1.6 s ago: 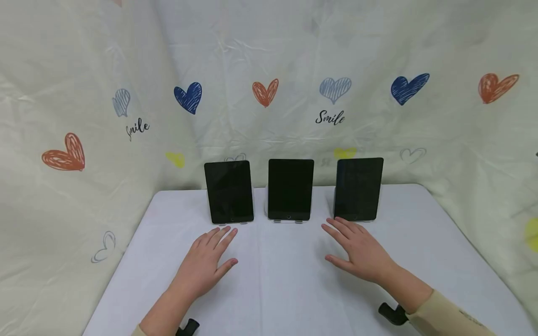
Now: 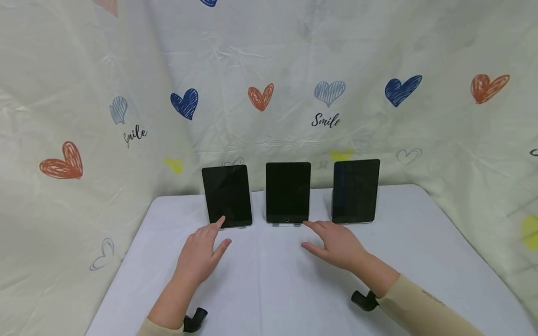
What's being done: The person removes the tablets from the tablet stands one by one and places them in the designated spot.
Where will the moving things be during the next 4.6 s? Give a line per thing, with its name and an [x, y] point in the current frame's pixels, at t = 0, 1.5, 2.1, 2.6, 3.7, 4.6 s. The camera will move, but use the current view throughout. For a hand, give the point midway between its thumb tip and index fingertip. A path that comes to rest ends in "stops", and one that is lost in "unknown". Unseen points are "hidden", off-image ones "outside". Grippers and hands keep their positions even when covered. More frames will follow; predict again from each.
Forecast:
left hand: [234, 230] [224, 216] [216, 214] [214, 209] [213, 195] [211, 197]
right hand: [310, 235] [290, 223] [280, 216] [273, 212] [255, 194] [255, 194]

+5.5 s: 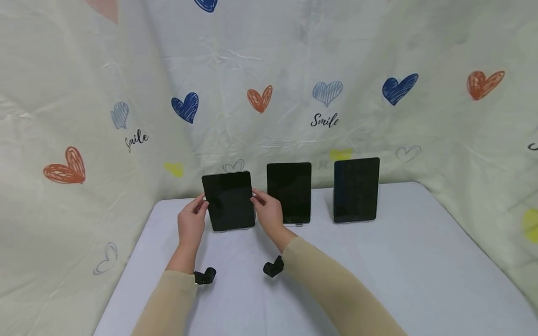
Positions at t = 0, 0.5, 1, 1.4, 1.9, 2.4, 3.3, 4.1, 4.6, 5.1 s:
black tablet: [229, 202] [231, 204] [232, 209] [236, 211] [238, 217] [239, 226] [239, 250] [234, 261] [232, 270] [229, 273]
left hand: [212, 198] [213, 199] [214, 203] [216, 204] [218, 207] [218, 214] [218, 236] [215, 250] [213, 259] [213, 263]
right hand: [258, 194] [260, 194] [262, 197] [266, 198] [268, 203] [268, 211] [268, 233] [263, 245] [260, 251] [259, 255]

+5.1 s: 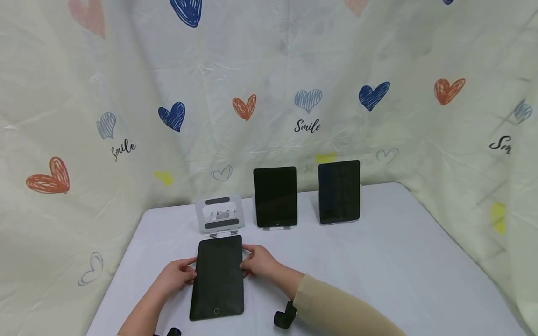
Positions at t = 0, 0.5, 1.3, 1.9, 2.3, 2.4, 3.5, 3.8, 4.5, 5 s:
left hand: [202, 268] [201, 269] [201, 269] [201, 269] [201, 265] [201, 261] [232, 243] [243, 238] [252, 223] [256, 211]
right hand: [247, 257] [246, 257] [247, 257] [249, 257] [251, 257] [252, 254] [278, 243] [286, 237] [303, 218] [308, 208]

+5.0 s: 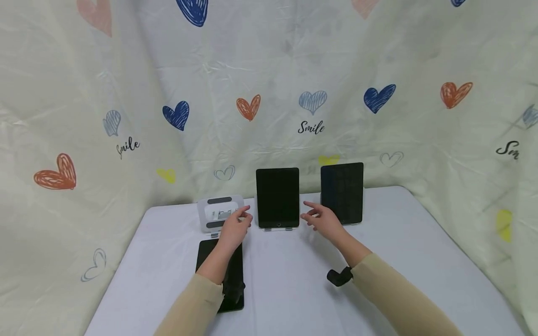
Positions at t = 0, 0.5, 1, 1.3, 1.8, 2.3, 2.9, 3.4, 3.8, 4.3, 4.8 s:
black tablet: [278, 198] [278, 198] [277, 198] [278, 199] [278, 199] [278, 200] [278, 200] [278, 200] [278, 200] [279, 202] [280, 210]
left hand: [258, 211] [262, 202] [264, 193] [266, 192] [265, 194] [264, 195] [264, 194] [263, 194] [263, 194] [263, 195] [264, 202]
right hand: [310, 209] [309, 201] [304, 192] [303, 191] [303, 192] [305, 193] [306, 192] [306, 191] [307, 192] [307, 193] [308, 199]

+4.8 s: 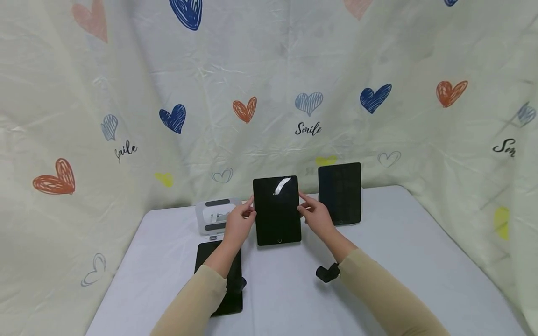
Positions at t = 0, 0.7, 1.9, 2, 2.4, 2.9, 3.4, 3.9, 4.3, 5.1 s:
black tablet: [277, 211] [276, 220] [282, 239] [283, 241] [283, 247] [281, 255] [281, 258] [282, 262] [282, 265] [283, 268]
left hand: [262, 203] [261, 212] [265, 230] [266, 232] [265, 238] [264, 247] [265, 254] [266, 260] [267, 264] [267, 266]
right hand: [306, 199] [306, 207] [312, 226] [313, 228] [312, 233] [310, 239] [309, 244] [309, 248] [308, 250] [309, 255]

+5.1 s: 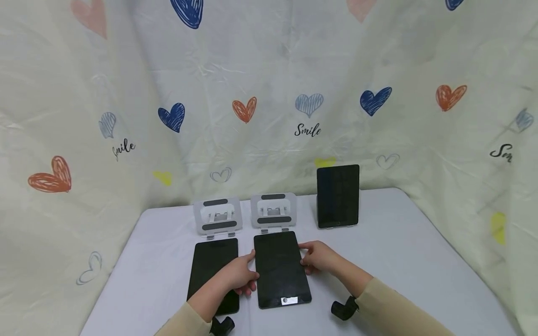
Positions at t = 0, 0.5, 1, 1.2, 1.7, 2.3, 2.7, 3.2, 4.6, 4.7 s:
left hand: [265, 266] [265, 267] [265, 265] [264, 262] [270, 255] [283, 243] [287, 240] [293, 232] [315, 213] [316, 211]
right hand: [307, 256] [306, 257] [308, 256] [310, 253] [319, 247] [334, 240] [346, 233] [358, 224] [371, 206] [371, 205]

